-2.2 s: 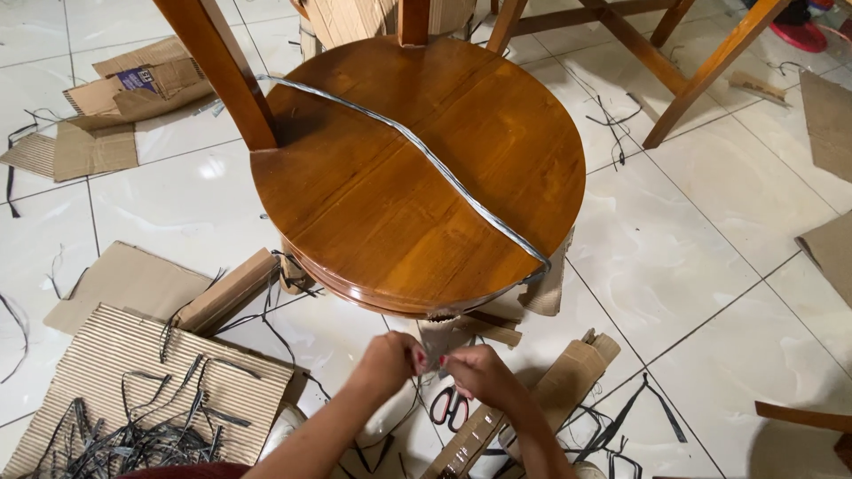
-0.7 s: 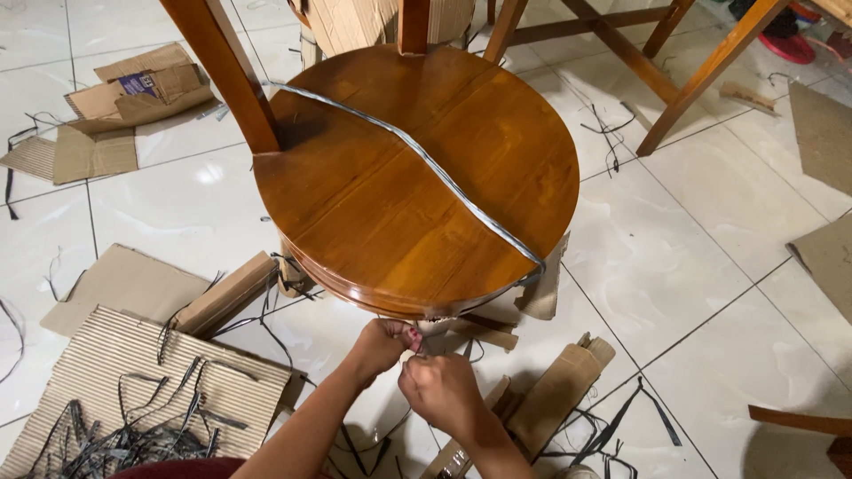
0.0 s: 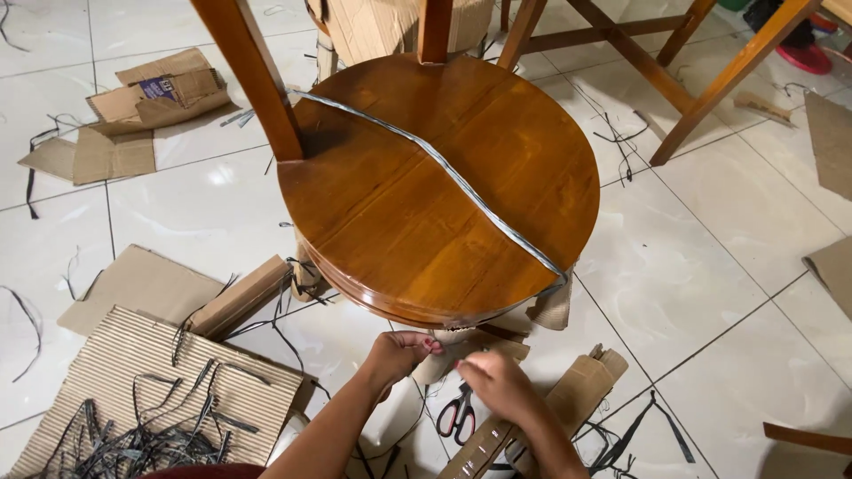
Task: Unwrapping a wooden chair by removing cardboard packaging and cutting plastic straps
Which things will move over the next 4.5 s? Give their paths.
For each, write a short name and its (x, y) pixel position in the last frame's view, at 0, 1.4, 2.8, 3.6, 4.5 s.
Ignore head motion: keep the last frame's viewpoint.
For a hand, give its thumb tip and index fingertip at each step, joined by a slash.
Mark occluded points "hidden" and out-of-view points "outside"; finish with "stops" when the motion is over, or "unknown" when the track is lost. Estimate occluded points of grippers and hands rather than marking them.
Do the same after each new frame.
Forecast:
black plastic strap: (450, 357) (426, 367) (441, 350) (451, 349) (439, 343)
right hand: (463, 366)/(479, 387) (441, 354)/(432, 369) (451, 351)/(441, 351) (450, 356)/(468, 351) (447, 357)/(446, 345)

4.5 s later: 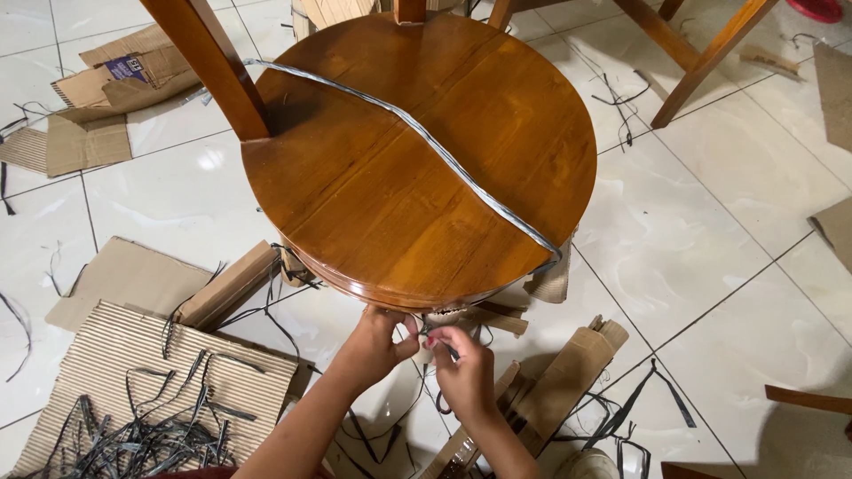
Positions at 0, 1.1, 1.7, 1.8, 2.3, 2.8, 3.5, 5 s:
left hand: (411, 347)/(407, 341) (419, 331)/(416, 324) (416, 340)/(414, 329) (421, 341)/(416, 330) (419, 332)/(415, 328) (411, 324)/(419, 332) (410, 322)/(408, 325) (410, 337)/(408, 341)
right hand: (434, 347)/(432, 335) (436, 351)/(431, 341) (434, 351)/(431, 343) (431, 352)/(431, 345) (434, 352)/(431, 345) (439, 345)/(436, 341) (450, 337)/(438, 338) (466, 344)/(456, 349)

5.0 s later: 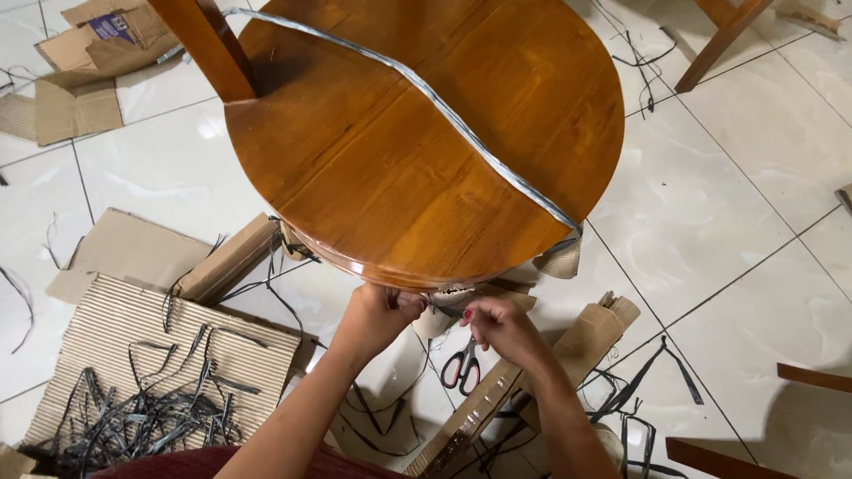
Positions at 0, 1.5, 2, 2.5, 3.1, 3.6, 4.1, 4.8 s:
thin black plastic strap: hidden (346, 371) (346, 371) (364, 352) (386, 420) (437, 369) (390, 326) hidden
right hand: (474, 317)/(464, 322) (448, 400)/(444, 405) (412, 342)/(404, 312) (427, 422)/(409, 408) (437, 338)/(419, 330) (472, 348)/(468, 352) (482, 313)/(476, 312) (476, 314)/(474, 314)

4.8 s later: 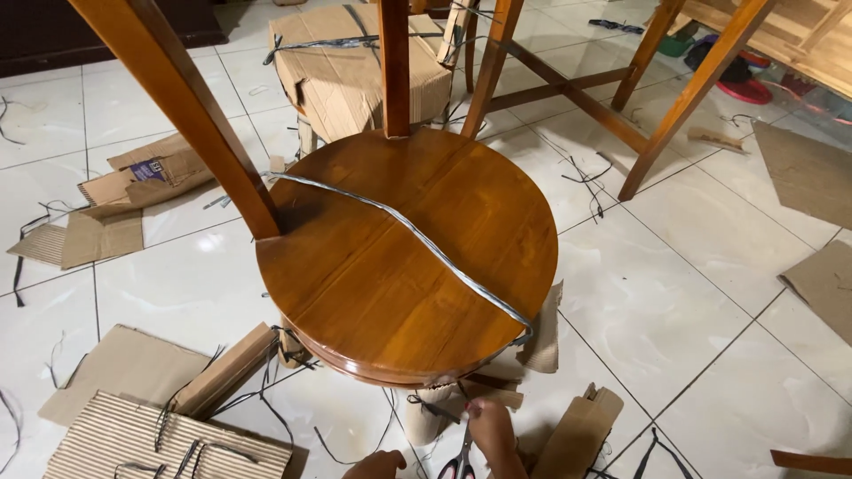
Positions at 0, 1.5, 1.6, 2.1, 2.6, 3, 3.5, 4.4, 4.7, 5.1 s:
thin black plastic strap: hidden (386, 405) (386, 391) (402, 411) (420, 434) (418, 446) (423, 449) (420, 448) stops
left hand: (398, 478)/(401, 468) (366, 444)/(364, 422) (371, 426)/(363, 411) (383, 421)/(380, 413) (405, 436)/(405, 440) (417, 443)/(415, 447) (422, 445)/(423, 447) (425, 461)/(422, 451) (427, 461)/(427, 450) (420, 457)/(420, 462)
right hand: (471, 411)/(470, 411) (488, 419)/(492, 417) (481, 419)/(485, 415) (458, 408)/(459, 393) (454, 435)/(450, 432) (420, 461)/(420, 460) (431, 460)/(433, 449) (436, 441)/(436, 437) (444, 445)/(444, 435) (437, 449)/(426, 452)

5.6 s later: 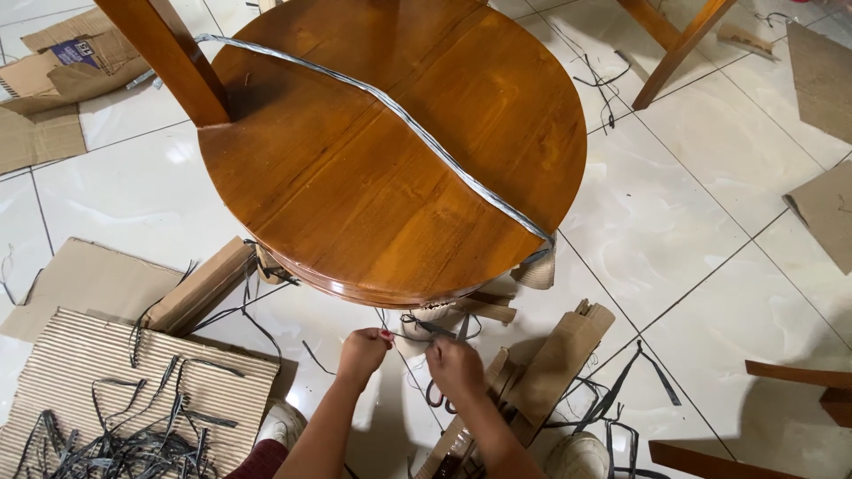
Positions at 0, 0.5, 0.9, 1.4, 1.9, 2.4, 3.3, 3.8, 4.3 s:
thin black plastic strap: (411, 338) (419, 345) (412, 359) (411, 356) (424, 338) (422, 357) (420, 347) (419, 348) (427, 347)
left hand: (383, 343)/(395, 349) (398, 342)/(405, 333) (399, 339)/(405, 337) (400, 343)/(408, 337) (357, 340)/(373, 334) (413, 354)/(405, 360) (400, 351)/(410, 357) (406, 347)/(410, 356) (416, 358)/(415, 357)
right hand: (432, 351)/(431, 350) (431, 359)/(437, 366) (423, 363)/(427, 378) (419, 362)/(419, 367) (443, 352)/(444, 352) (427, 366)/(429, 373) (428, 355)/(436, 352) (431, 354)/(435, 353) (441, 350)/(439, 346)

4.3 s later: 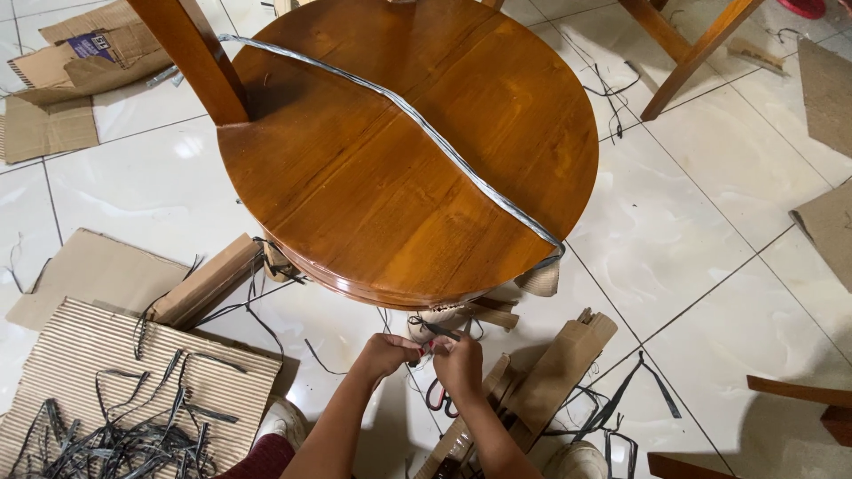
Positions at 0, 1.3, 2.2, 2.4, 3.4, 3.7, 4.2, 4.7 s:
left hand: (414, 358)/(413, 357) (415, 348)/(413, 359) (418, 352)/(400, 362) (418, 352)/(401, 363) (419, 350)/(419, 348) (417, 347)/(410, 355) (420, 357)/(424, 356) (376, 413)/(384, 374)
right hand: (440, 351)/(438, 347) (421, 358)/(428, 355) (432, 351)/(429, 356) (430, 358)/(427, 353) (433, 355)/(429, 349) (433, 354)/(430, 350) (443, 349)/(440, 347) (461, 361)/(457, 358)

